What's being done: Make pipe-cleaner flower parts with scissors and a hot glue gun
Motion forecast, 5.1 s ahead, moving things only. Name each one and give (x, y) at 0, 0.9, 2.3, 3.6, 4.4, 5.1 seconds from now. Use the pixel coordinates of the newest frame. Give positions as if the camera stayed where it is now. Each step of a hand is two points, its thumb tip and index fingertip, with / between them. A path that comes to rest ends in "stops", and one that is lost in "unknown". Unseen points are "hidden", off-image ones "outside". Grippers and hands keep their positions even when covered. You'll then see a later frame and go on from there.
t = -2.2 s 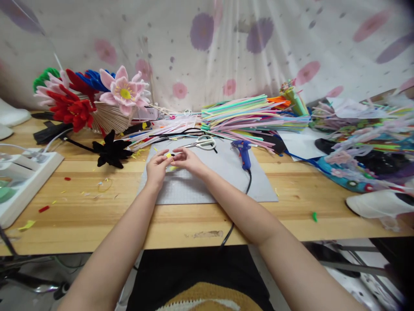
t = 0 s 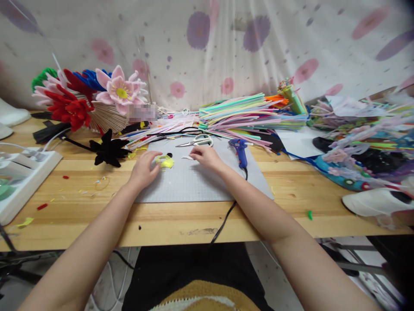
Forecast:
small white strip: (187, 158) (187, 158) (190, 159) (189, 159) (195, 163) (188, 159)
left hand: (160, 164)/(164, 154) (161, 146)/(158, 135) (186, 159)/(187, 150) (184, 160)/(186, 150) (193, 164)/(194, 160) (188, 160)/(187, 158)
right hand: (191, 155)/(190, 157) (211, 159)/(209, 159) (196, 158)/(190, 148) (202, 157)/(197, 147) (200, 162)/(199, 156) (242, 156)/(250, 160)

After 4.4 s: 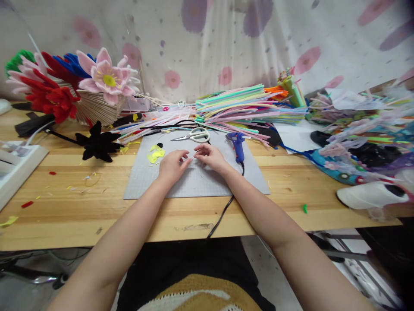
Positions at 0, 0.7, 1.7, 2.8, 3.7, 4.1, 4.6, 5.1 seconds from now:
blue hot glue gun: (237, 143) (237, 143) (210, 150) (209, 150) (245, 136) (239, 141) stops
small white strip: (191, 158) (183, 153) (181, 151) (182, 151) (182, 152) (181, 151) (152, 145) hidden
left hand: (189, 159)/(189, 154) (183, 155)/(183, 152) (184, 154)/(174, 151) (184, 155)/(175, 152) (182, 153)/(172, 150) (178, 150)/(165, 147) (150, 139)/(139, 139) (142, 137)/(131, 138)
right hand: (196, 157)/(195, 151) (239, 151)/(247, 154) (205, 155)/(208, 161) (203, 156)/(210, 163) (235, 138)/(236, 148) (230, 145)/(236, 146) (230, 160)/(237, 161) (171, 152)/(170, 148)

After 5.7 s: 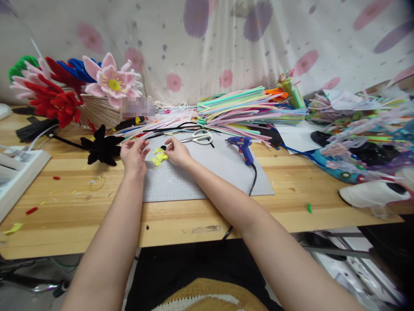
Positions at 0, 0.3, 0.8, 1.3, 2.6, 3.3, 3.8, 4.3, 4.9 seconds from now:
small yellow felt piece: hidden hidden (163, 150) (168, 151) (189, 150) (195, 165) stops
left hand: (143, 140)/(133, 142) (145, 141)/(134, 142) (146, 141)/(136, 142) (147, 140)/(136, 142) (160, 144)/(150, 143) (192, 167)/(184, 161) stops
right hand: (166, 152)/(165, 145) (168, 152)/(166, 145) (166, 152)/(163, 146) (172, 151)/(168, 143) (192, 148)/(192, 138) (198, 164)/(195, 152) (197, 167)/(192, 153) stops

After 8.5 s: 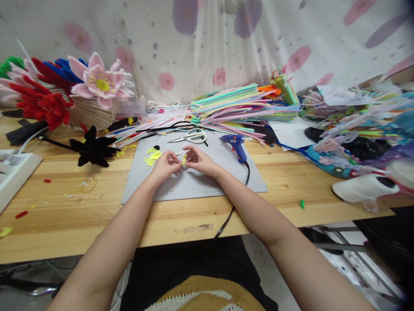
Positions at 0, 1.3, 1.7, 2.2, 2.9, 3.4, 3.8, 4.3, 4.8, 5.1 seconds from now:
small white strip: (182, 164) (184, 163) (186, 154) (184, 155) (185, 155) (185, 156) (184, 156) (184, 155) hidden hidden
small yellow felt piece: (184, 161) (186, 160) (192, 150) (188, 152) (188, 152) (188, 153) (186, 154) stops
left hand: (184, 164)/(176, 158) (185, 164)/(179, 155) (179, 156)/(175, 150) (185, 157)/(176, 146) (185, 157)/(175, 146) (186, 157)/(175, 146) (185, 157)/(175, 147) stops
right hand: (185, 167)/(183, 151) (186, 167)/(184, 151) (191, 155)/(194, 144) (189, 157)/(191, 145) (189, 157)/(191, 147) (188, 158)/(190, 148) (187, 159)/(189, 148) (184, 156)/(187, 148) stops

